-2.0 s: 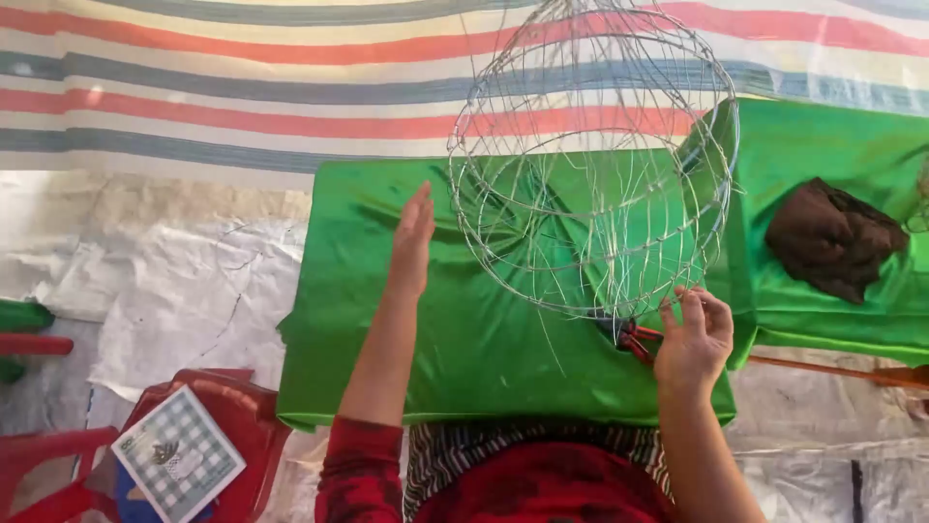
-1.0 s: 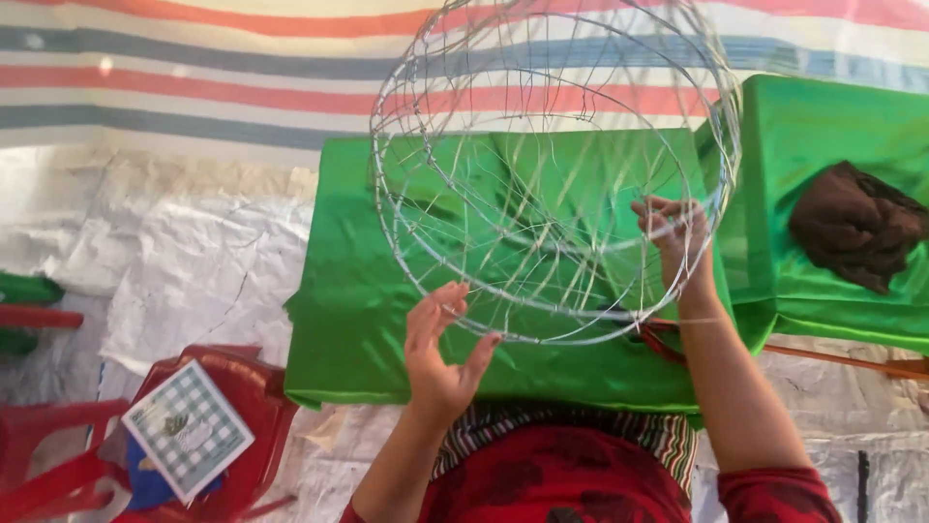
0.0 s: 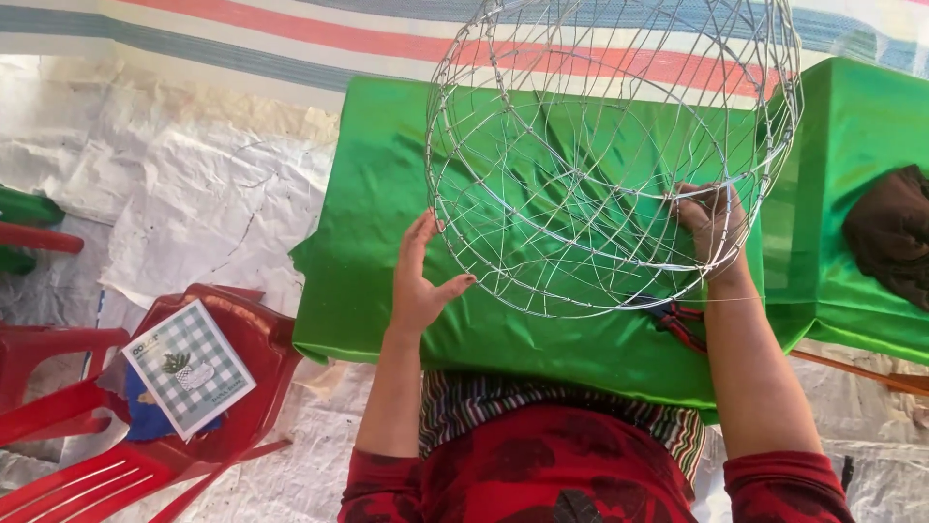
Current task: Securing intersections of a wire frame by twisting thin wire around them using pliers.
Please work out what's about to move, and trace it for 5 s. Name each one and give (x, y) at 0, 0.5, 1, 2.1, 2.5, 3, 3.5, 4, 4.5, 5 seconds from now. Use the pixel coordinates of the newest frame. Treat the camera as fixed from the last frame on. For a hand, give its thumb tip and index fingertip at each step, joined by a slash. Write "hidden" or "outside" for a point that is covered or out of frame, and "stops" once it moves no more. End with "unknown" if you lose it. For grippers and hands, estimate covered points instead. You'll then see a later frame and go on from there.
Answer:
left hand: (480, 280)/(434, 219) (473, 270)/(438, 219) (507, 277)/(435, 167) (492, 254)/(419, 169) (499, 267)/(425, 179) (492, 260)/(426, 185) (500, 259)/(432, 179) (539, 230)/(453, 101) (544, 243)/(456, 97) (549, 177)/(513, 79)

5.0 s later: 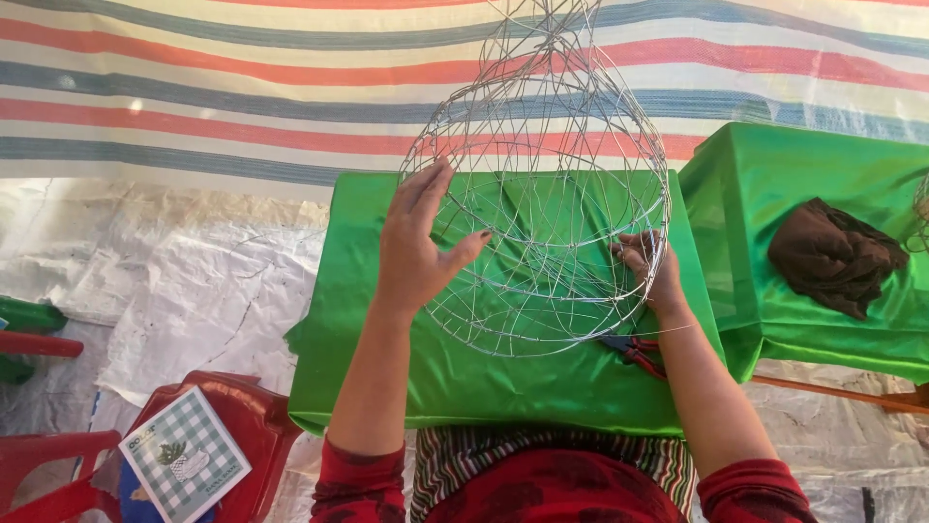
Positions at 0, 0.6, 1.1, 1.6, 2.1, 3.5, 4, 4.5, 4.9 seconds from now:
left hand: (485, 235)/(449, 168) (474, 225)/(447, 173) (472, 233)/(445, 180) (477, 202)/(433, 143) (486, 201)/(439, 148) (443, 262)/(435, 175) (441, 268)/(436, 183) (434, 274)/(428, 189) (424, 268)/(415, 185)
right hand: (621, 250)/(632, 239) (621, 251)/(632, 239) (619, 250)/(631, 238) (697, 258)/(718, 239) (593, 287)/(639, 230) (557, 297)/(609, 236) (560, 271)/(640, 212) (550, 278)/(593, 208) (542, 279)/(599, 204)

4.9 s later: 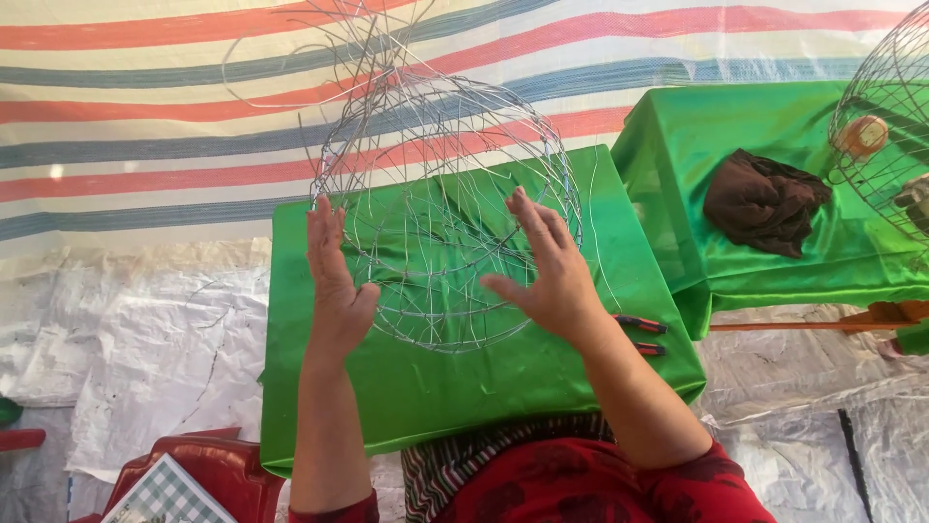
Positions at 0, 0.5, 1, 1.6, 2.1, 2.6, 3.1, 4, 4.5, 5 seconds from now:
silver wire cage frame: (447, 203) (449, 208) (441, 201) (443, 194) (440, 177) (424, 183) (428, 182) (411, 193) stops
left hand: (366, 288)/(337, 206) (360, 293)/(330, 212) (353, 276)/(322, 198) (351, 268)/(324, 196) (354, 235)/(286, 172) (506, 308)/(448, 287) (463, 299)/(445, 291) (478, 302)/(473, 296) stops
right hand: (483, 277)/(521, 194) (487, 298)/(537, 222) (497, 308)/(551, 227) (500, 296)/(541, 269) (551, 268)/(541, 227) (523, 297)/(505, 238) (547, 259)/(563, 216) (501, 262)/(504, 233) (512, 277)/(509, 242) (481, 315)/(483, 261)

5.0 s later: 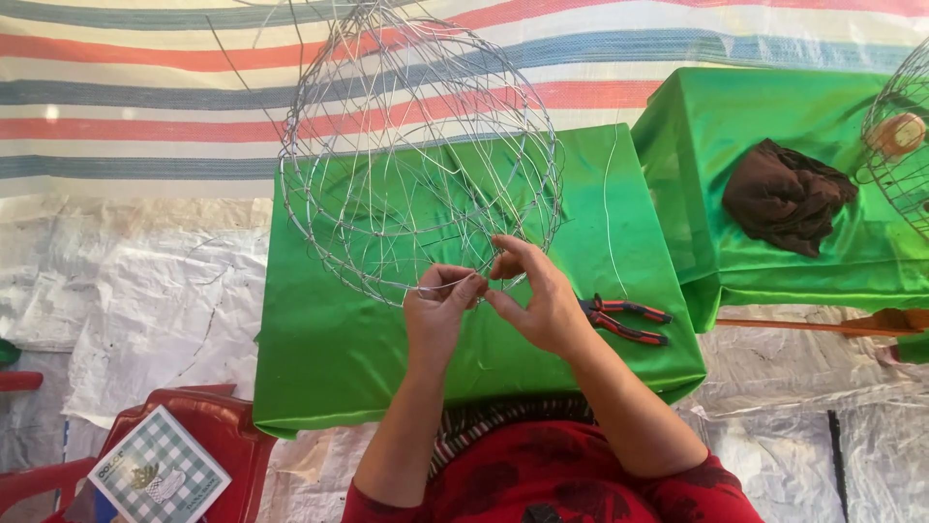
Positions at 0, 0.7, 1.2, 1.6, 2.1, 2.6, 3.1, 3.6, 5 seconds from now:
silver wire cage frame: (421, 163) (427, 166) (427, 162) (436, 161) (437, 161) (434, 161) (435, 162) (433, 159) (445, 129)
left hand: (481, 276)/(474, 276) (498, 279)/(485, 281) (423, 293)/(399, 269) (455, 289)/(424, 218) (456, 287)/(420, 219) (448, 281)/(421, 222) (462, 277)/(414, 224) (469, 281)/(418, 220) (517, 209)/(501, 207)
right hand: (487, 294)/(494, 238) (503, 274)/(503, 260) (470, 294)/(504, 244) (474, 279)/(517, 247) (473, 273)/(518, 251) (468, 273)/(513, 250) (464, 274)/(509, 253) (476, 280)/(511, 223) (542, 267)/(540, 233)

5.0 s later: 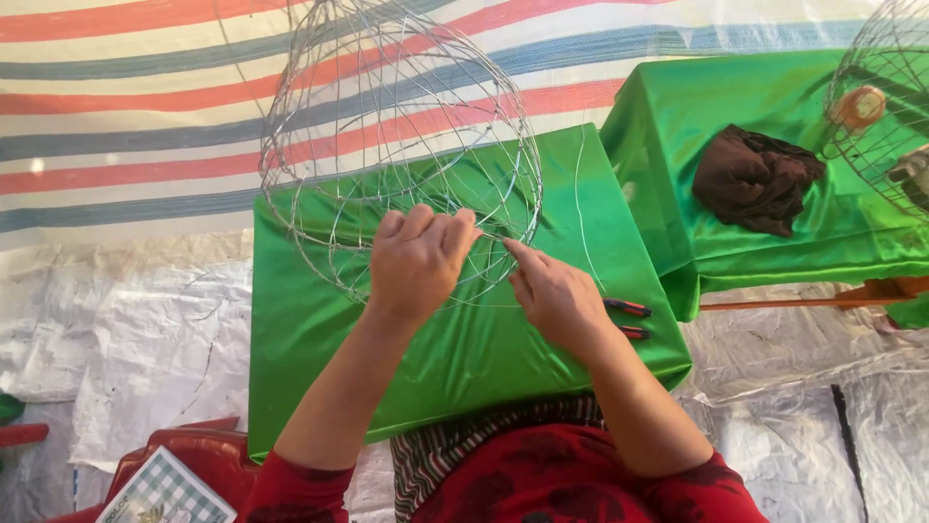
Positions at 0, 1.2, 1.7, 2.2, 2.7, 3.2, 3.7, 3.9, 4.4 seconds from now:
left hand: (476, 223)/(461, 222) (471, 227)/(476, 212) (464, 233)/(465, 218) (469, 228)/(468, 214) (472, 224)/(436, 195) (472, 235)/(445, 196) (465, 235)/(440, 205) (459, 234)/(440, 228) (458, 237)/(440, 235)
right hand: (514, 275)/(509, 241) (490, 266)/(469, 258) (496, 260)/(478, 270) (503, 256)/(481, 261) (488, 264)/(464, 261) (477, 260)/(468, 293) (474, 264)/(460, 291) (468, 268)/(455, 290) (471, 273)/(468, 298)

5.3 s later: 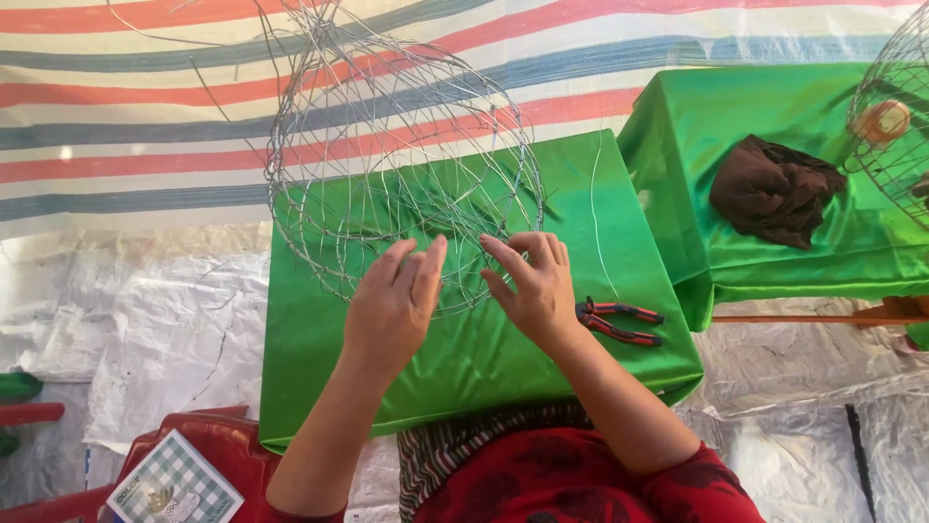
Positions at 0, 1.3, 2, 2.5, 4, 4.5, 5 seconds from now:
left hand: (440, 271)/(444, 238) (465, 289)/(460, 268) (464, 283)/(466, 282) (451, 274)/(449, 280) (440, 306)/(438, 294) (459, 288)/(463, 284) (472, 277)/(474, 263)
right hand: (484, 268)/(485, 240) (493, 285)/(476, 255) (454, 266)/(489, 189) (488, 246)/(505, 184) (470, 259)/(496, 197) (450, 259)/(452, 246) (441, 249)/(451, 242)

